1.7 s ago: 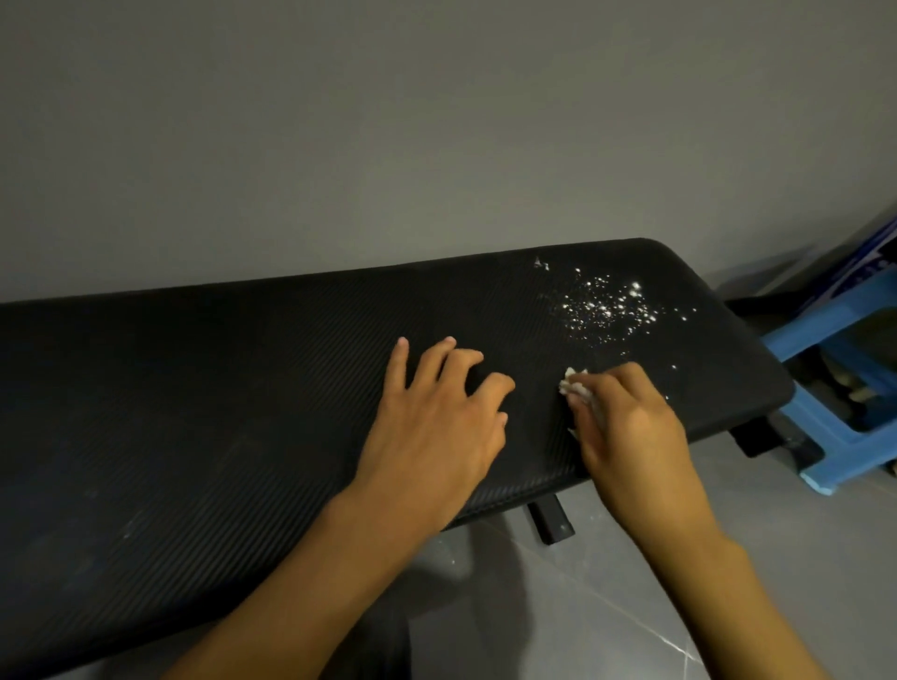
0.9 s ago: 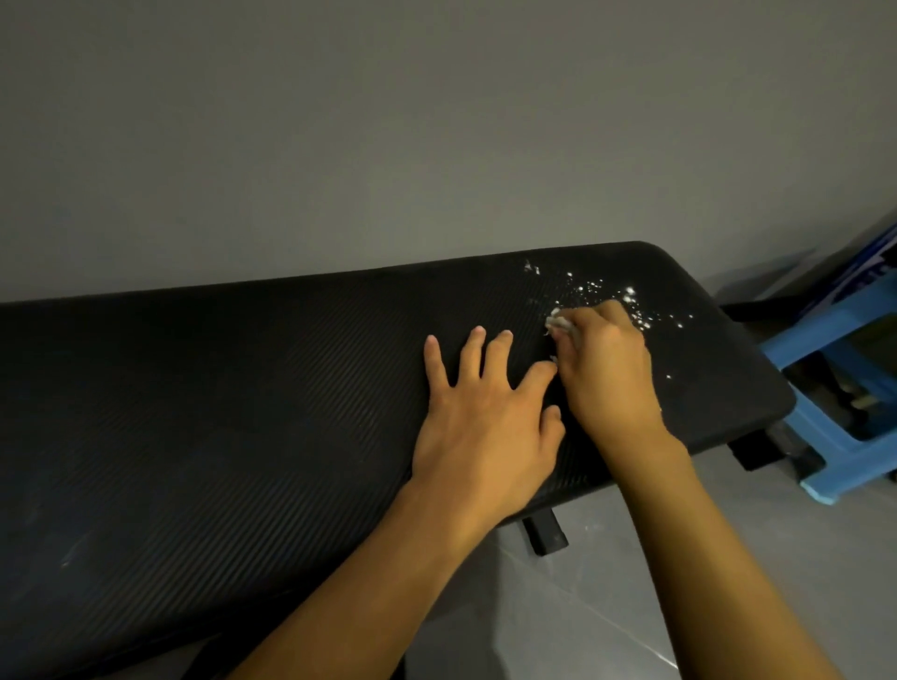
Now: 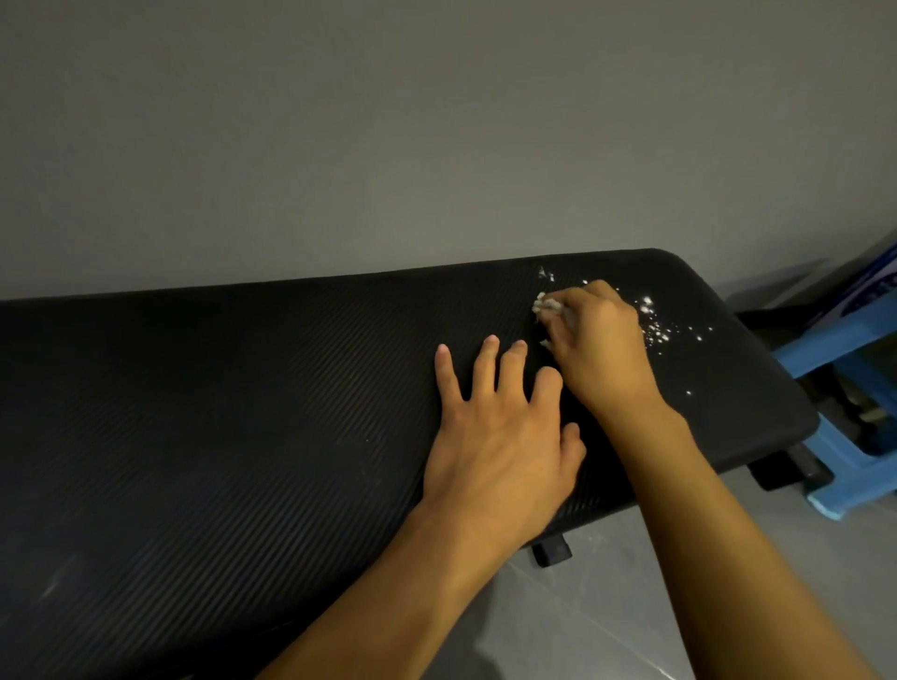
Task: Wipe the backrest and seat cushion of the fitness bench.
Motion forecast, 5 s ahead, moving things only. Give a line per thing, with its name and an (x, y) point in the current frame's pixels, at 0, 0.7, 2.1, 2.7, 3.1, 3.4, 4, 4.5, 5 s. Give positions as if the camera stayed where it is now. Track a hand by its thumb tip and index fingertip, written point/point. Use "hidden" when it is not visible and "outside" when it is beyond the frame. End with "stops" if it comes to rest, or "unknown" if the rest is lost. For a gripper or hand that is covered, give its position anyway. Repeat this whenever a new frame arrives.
crumpled off-white towel: (551, 307) (539, 293) (679, 408) (639, 409) (635, 401) (621, 352) (597, 354) (598, 326) (579, 318)
left hand: (571, 425)/(544, 381) (571, 423)/(546, 387) (580, 441)/(577, 393) (594, 443)/(592, 394) (588, 444)/(586, 398) (589, 446)/(588, 400) (591, 436)/(588, 394) (587, 436)/(583, 399) (584, 437)/(580, 408)
right hand: (550, 309)/(548, 294) (545, 290)/(542, 276) (676, 416)/(677, 400) (637, 415)/(633, 396) (632, 403)/(629, 387) (619, 354)/(616, 340) (596, 350)/(591, 337) (598, 325)/(597, 312) (577, 313)/(571, 300)

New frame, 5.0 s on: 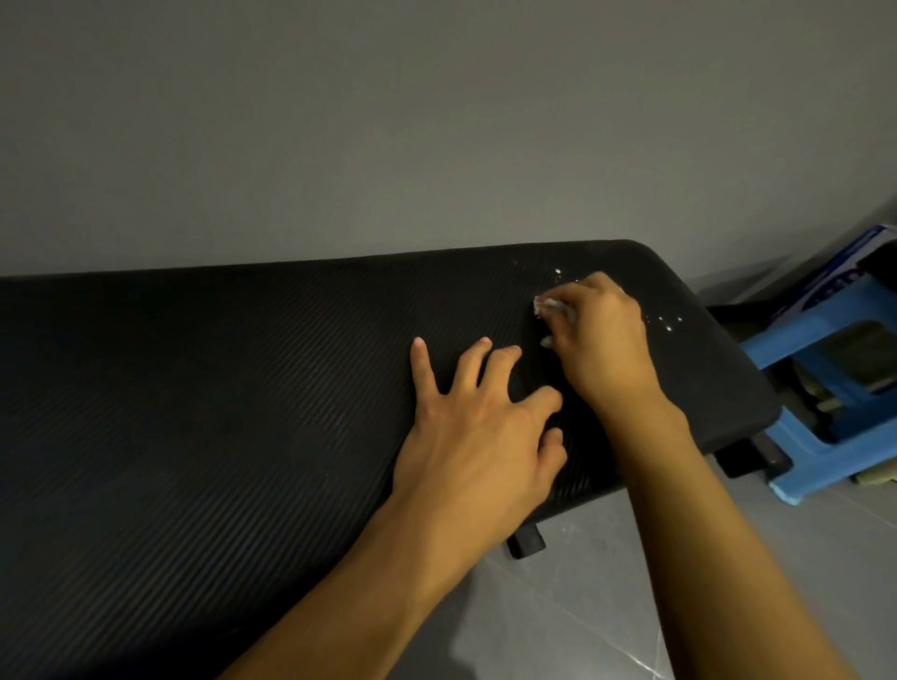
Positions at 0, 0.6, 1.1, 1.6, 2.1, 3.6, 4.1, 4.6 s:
crumpled off-white towel: (551, 307) (564, 301) (518, 297) (523, 302) (577, 373) (667, 363) (643, 325) (629, 296)
left hand: (554, 427)/(551, 398) (550, 430)/(544, 409) (548, 431)/(539, 416) (553, 426)/(545, 404) (553, 422)/(550, 392) (649, 389)/(642, 344) (640, 393)/(628, 352) (643, 393)/(626, 358)
right hand: (549, 302)/(544, 289) (564, 296)/(563, 286) (519, 298)/(512, 286) (521, 301)/(514, 288) (574, 378)/(567, 363) (661, 358)/(650, 343) (638, 320)/(627, 308) (631, 290)/(622, 282)

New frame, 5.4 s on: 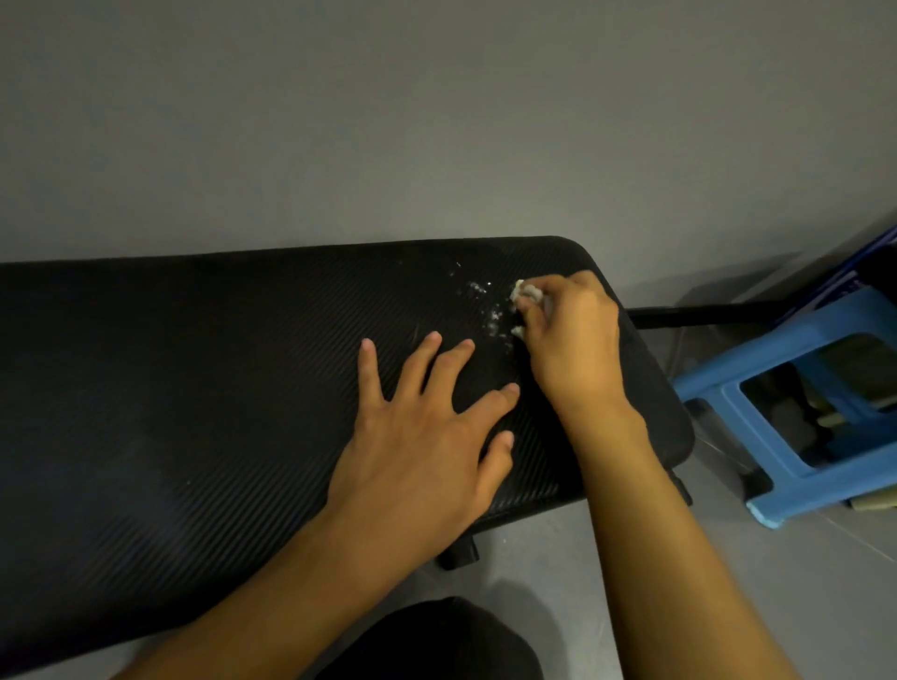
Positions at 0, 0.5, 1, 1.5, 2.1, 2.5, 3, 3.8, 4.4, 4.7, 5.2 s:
crumpled off-white towel: (528, 296) (525, 284) (515, 278) (539, 350) (600, 341) (514, 348) (500, 309) (501, 309) (485, 260) (502, 288) (501, 345)
left hand: (499, 435)/(501, 392) (499, 433)/(499, 393) (498, 434)/(501, 396) (500, 436)/(500, 399) (497, 440)/(496, 400) (496, 440)/(498, 402) (495, 441)/(500, 409) (496, 442)/(503, 405) (497, 442)/(504, 406) (498, 437)/(508, 401) (497, 404)/(505, 306)
right hand: (529, 292)/(528, 281) (520, 279)/(522, 268) (511, 277)/(509, 270) (536, 345)/(528, 339) (597, 341)/(593, 332) (508, 345)/(500, 334) (494, 308)/(489, 300) (494, 303)/(491, 295) (480, 260)/(475, 250) (492, 289)/(489, 278) (515, 374)/(521, 322)

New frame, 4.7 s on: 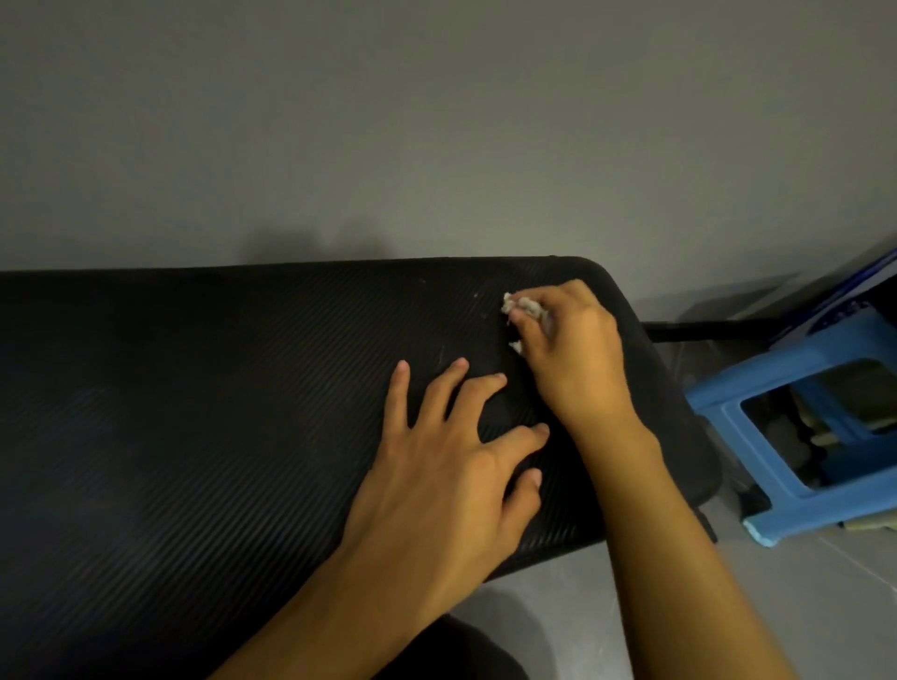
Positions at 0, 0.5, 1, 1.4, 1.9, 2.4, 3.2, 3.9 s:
crumpled off-white towel: (527, 310) (533, 375) (501, 329) (517, 330) (505, 367) (485, 311) (499, 315) (596, 360)
left hand: (528, 472)/(535, 431) (529, 437)/(541, 336) (499, 332)/(496, 313) (520, 329)/(519, 307) (520, 384)/(526, 357) (494, 311)/(499, 296) (510, 322)/(515, 313) (594, 359)/(614, 351)
right hand: (517, 312)/(514, 299) (550, 407)/(550, 349) (562, 401)/(561, 355) (556, 407)/(560, 358) (549, 411)/(558, 360) (544, 417)/(558, 360) (543, 417)/(559, 356) (543, 406)/(562, 374)

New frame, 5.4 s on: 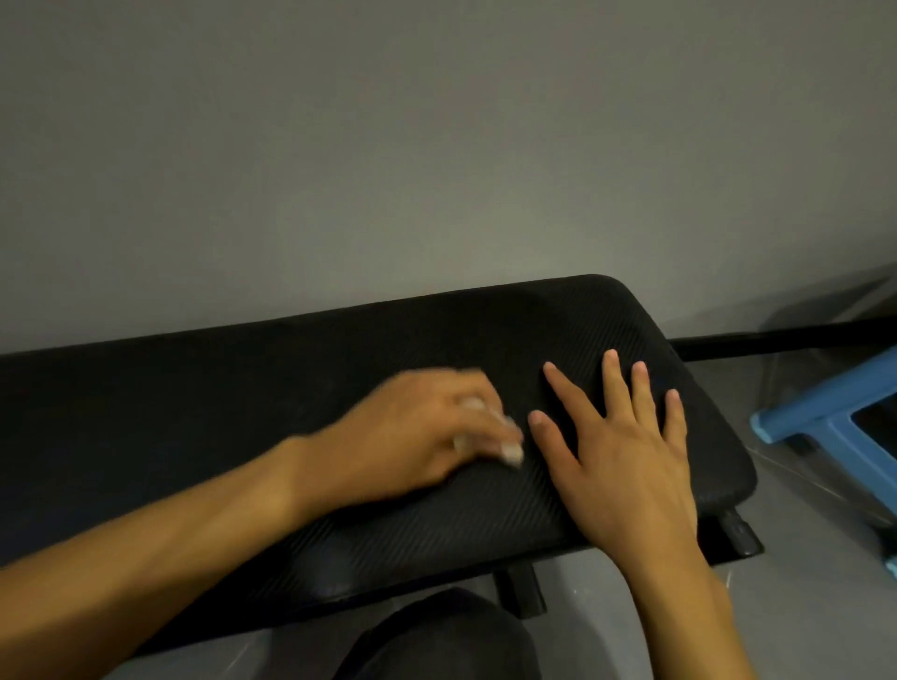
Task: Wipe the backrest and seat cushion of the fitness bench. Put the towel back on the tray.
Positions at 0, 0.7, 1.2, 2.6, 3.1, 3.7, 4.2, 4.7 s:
crumpled off-white towel: (493, 437) (505, 336) (519, 351) hidden hidden hidden hidden hidden
left hand: (501, 436)/(521, 425) (511, 343)/(523, 322) (526, 365)/(545, 307) unknown
right hand: (546, 411)/(558, 353) (570, 406)/(564, 359) (570, 408)/(578, 366) unknown

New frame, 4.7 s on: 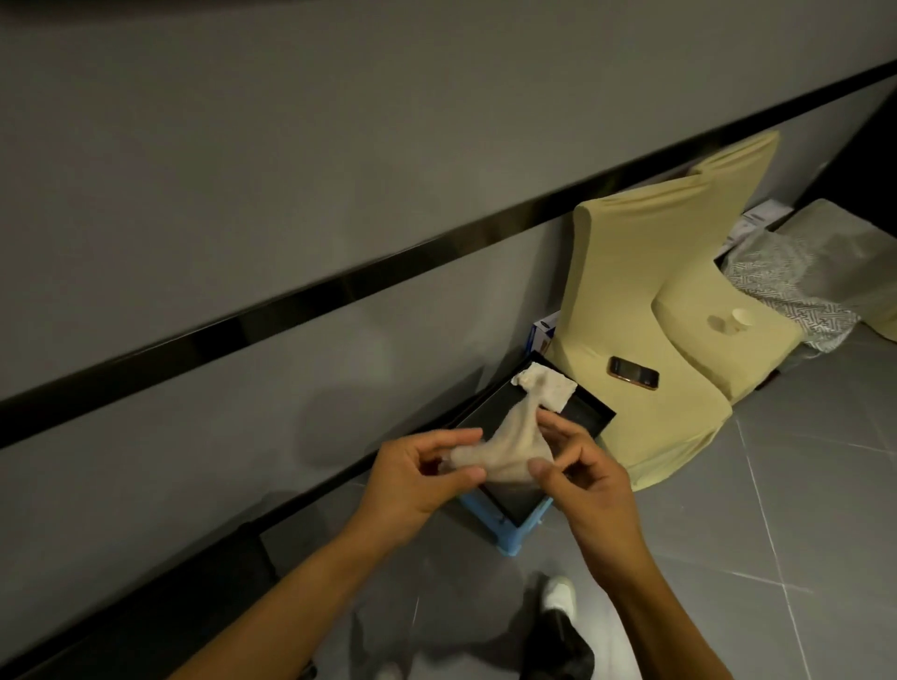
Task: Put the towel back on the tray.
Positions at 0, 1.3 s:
left hand: (483, 475)/(478, 430) (512, 454)/(511, 444)
right hand: (523, 465)/(547, 483) (535, 439)/(527, 424)

